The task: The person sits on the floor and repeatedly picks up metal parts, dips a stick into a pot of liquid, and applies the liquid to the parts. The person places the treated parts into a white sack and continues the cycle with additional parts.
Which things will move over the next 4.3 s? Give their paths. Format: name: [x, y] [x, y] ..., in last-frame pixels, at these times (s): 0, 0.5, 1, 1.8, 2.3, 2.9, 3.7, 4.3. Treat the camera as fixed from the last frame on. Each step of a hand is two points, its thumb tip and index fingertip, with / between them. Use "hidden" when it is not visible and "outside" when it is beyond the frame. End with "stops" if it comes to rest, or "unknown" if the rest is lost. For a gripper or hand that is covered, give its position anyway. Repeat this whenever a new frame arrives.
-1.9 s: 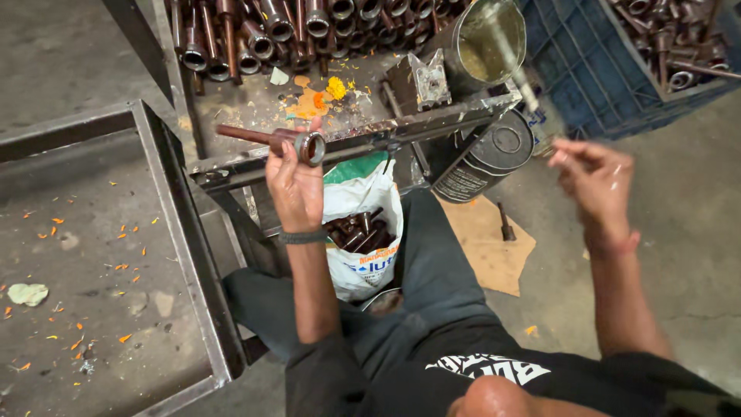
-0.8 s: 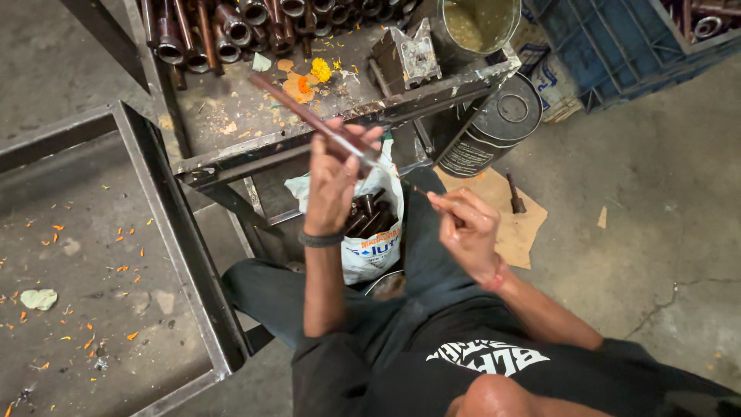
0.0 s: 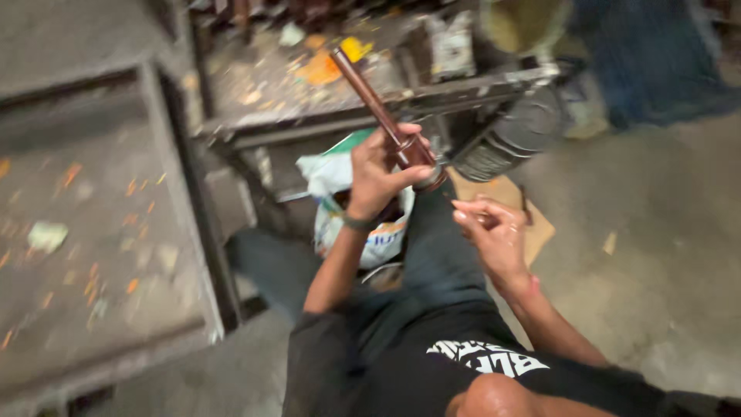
thin cloth-wrapped swab stick: [448, 199] [353, 248] [421, 223] [494, 231] [472, 216] [547, 47] [558, 55] [559, 60]
brown metal tube with socket end: [394, 130] [157, 235] [104, 206] [137, 237] stops
brown metal tube with socket end: hidden hidden hidden outside [285, 24] [225, 70] [253, 135] [252, 133]
left hand: [428, 165]/[412, 130] [201, 213]/[172, 222] [111, 210]/[80, 213] outside [278, 67]/[254, 71] [243, 102]/[181, 54] [282, 145]/[256, 124] [282, 144]/[257, 124]
right hand: [456, 216]/[454, 208] [415, 265]/[409, 259] [463, 253]/[459, 247] [516, 287]/[510, 271] [500, 267]/[493, 250] [564, 82]/[570, 72] [611, 120]/[601, 102] [592, 122]/[587, 111]

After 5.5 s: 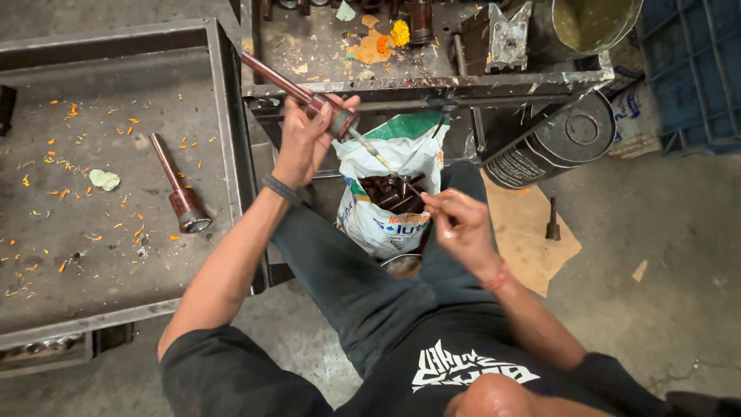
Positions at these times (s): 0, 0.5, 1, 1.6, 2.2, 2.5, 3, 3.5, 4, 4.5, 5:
thin cloth-wrapped swab stick: [388, 168] [393, 173] [356, 157] [423, 207] [509, 214] [559, 195] [595, 30] [613, 57] [619, 69] [426, 171] [386, 169]
brown metal tube with socket end: [310, 100] [357, 122] [278, 73] [173, 113] [182, 127] stops
brown metal tube with socket end: [419, 17] [419, 17] [419, 17] [419, 17] outside outside [308, 83] [297, 93] [300, 96] [298, 96] [311, 94]
left hand: [328, 107]/[315, 93] [367, 150]/[367, 112] [316, 95]/[299, 69] [180, 124]/[149, 119] [431, 19]/[403, 2] [438, 19]/[418, 4] [345, 113]/[329, 89] [329, 112]/[318, 95] [331, 116]/[321, 95] [307, 105]/[312, 85] [341, 120]/[337, 93]
right hand: [434, 207]/[424, 198] [401, 188]/[396, 176] [400, 209]/[395, 198] [449, 247]/[444, 236] [521, 281]/[522, 257] [568, 266]/[573, 263] [616, 48]/[621, 56] [650, 117]/[646, 89] [641, 144]/[642, 128] [473, 227]/[464, 211] [423, 200]/[415, 193]

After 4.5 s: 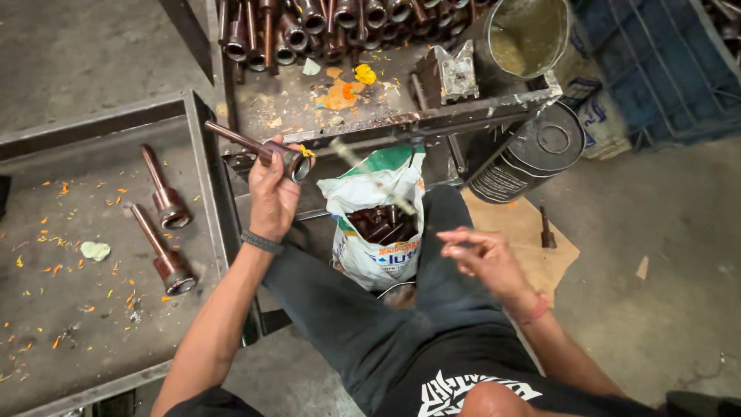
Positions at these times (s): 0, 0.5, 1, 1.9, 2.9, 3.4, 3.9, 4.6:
thin cloth-wrapped swab stick: [399, 203] [359, 207] [344, 207] [356, 225] [364, 239] stops
brown metal tube with socket end: [266, 151] [279, 148] [280, 160] [97, 202] [105, 213] stops
left hand: [276, 158]/[280, 139] [310, 167]/[304, 142] [327, 171]/[318, 163] [123, 211]/[94, 217] [707, 349]/[711, 360] [607, 343]/[651, 351] [589, 342]/[602, 333] [593, 337]/[611, 331]
right hand: [452, 252]/[443, 237] [398, 233]/[390, 226] [366, 229]/[361, 219] [400, 261]/[395, 253] [391, 261]/[385, 255] stops

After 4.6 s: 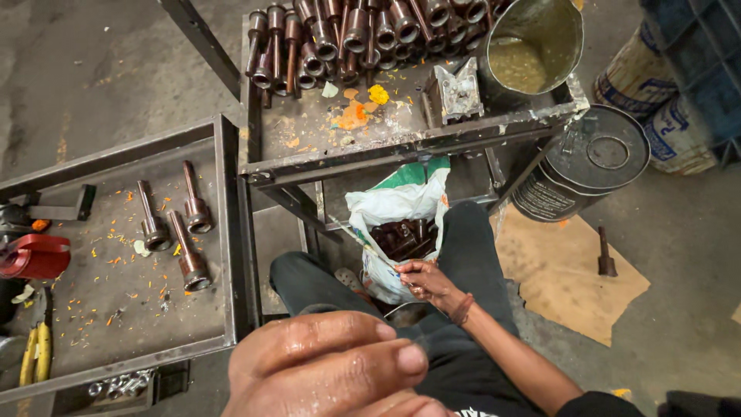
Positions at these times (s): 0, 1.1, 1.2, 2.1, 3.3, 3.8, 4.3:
thin cloth-wrapped swab stick: [376, 253] [371, 247] [371, 246] [373, 261] [577, 77] [550, 57] [557, 100]
brown metal tube with socket end: [195, 203] [195, 203] [195, 203] [210, 208] hidden [322, 126] [322, 146]
left hand: [452, 395]/[437, 392] [196, 199]/[179, 193] [188, 195]/[170, 190] [222, 206]/[217, 203] [221, 173]/[197, 161] [355, 147]/[340, 121] [352, 164]/[330, 134]
right hand: [403, 278]/[398, 272] [402, 271]/[396, 267] [403, 272]/[397, 266] [407, 290]/[400, 280] [615, 134]/[618, 126] [587, 86]/[585, 82] [600, 149]/[595, 139]

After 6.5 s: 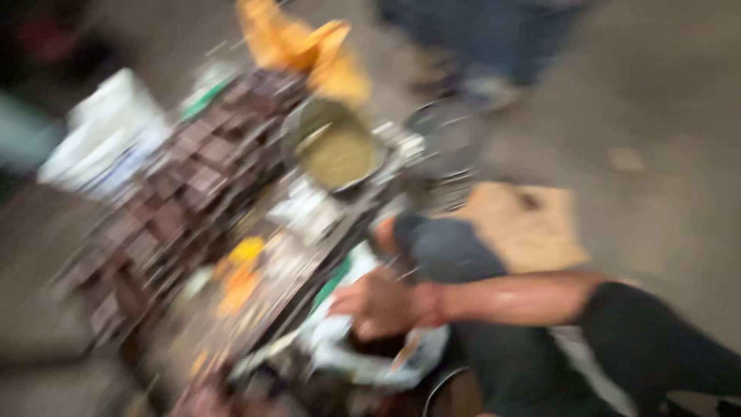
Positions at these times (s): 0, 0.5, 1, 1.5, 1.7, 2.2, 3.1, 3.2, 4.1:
thin cloth-wrapped swab stick: [289, 338] [277, 355] [292, 352] [301, 344] [296, 389] [257, 412] [341, 189] [340, 189] [395, 160]
brown metal tube with socket end: hidden [190, 411] [223, 382] [235, 379] outside outside outside stops
brown metal tube with socket end: [168, 212] [168, 212] [168, 212] [168, 212] hidden hidden [165, 199] [162, 193] [222, 384]
left hand: [193, 394]/[181, 391] outside/[173, 398] [258, 383]/[214, 372] [282, 381]/[247, 362] [246, 401]/[237, 400] outside [188, 221]/[145, 224] [197, 205]/[156, 206] [261, 383]/[239, 369]
right hand: [361, 322]/[334, 322] [345, 331]/[320, 325] [302, 348]/[300, 344] [311, 344]/[308, 345] [317, 377]/[313, 378] [315, 372]/[310, 371] [348, 262]/[343, 278] [350, 262]/[346, 280] [497, 199]/[461, 179]

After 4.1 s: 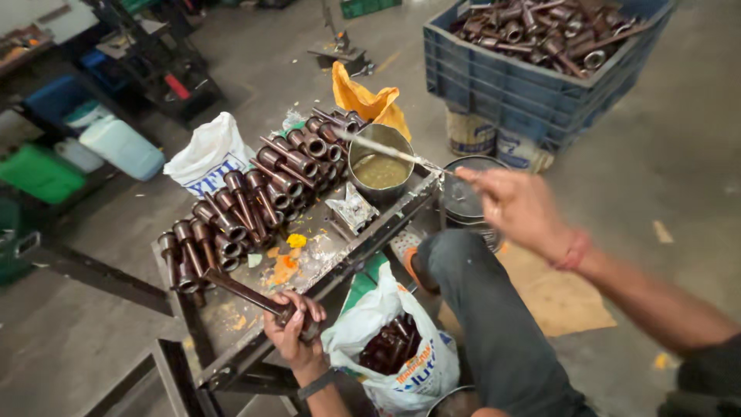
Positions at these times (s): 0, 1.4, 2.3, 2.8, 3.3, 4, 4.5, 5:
thin cloth-wrapped swab stick: [417, 160] [422, 178] [424, 201] [350, 323] [293, 323] [323, 296] [283, 337] [279, 334]
brown metal tube with socket end: [272, 307] [276, 316] [272, 312] [232, 345] [226, 340] [260, 299] [182, 379] outside
left hand: [299, 313]/[285, 300] [296, 311]/[286, 303] [289, 315]/[281, 303] [235, 349]/[233, 336] [242, 330]/[230, 328] [289, 308]/[266, 298] [224, 367]/[188, 372] outside
right hand: [484, 193]/[460, 177] [486, 201]/[467, 188] [488, 230]/[478, 223] [410, 319]/[396, 314] [353, 313]/[324, 309] [339, 295]/[329, 296] [337, 312]/[328, 313] [332, 315]/[321, 320]

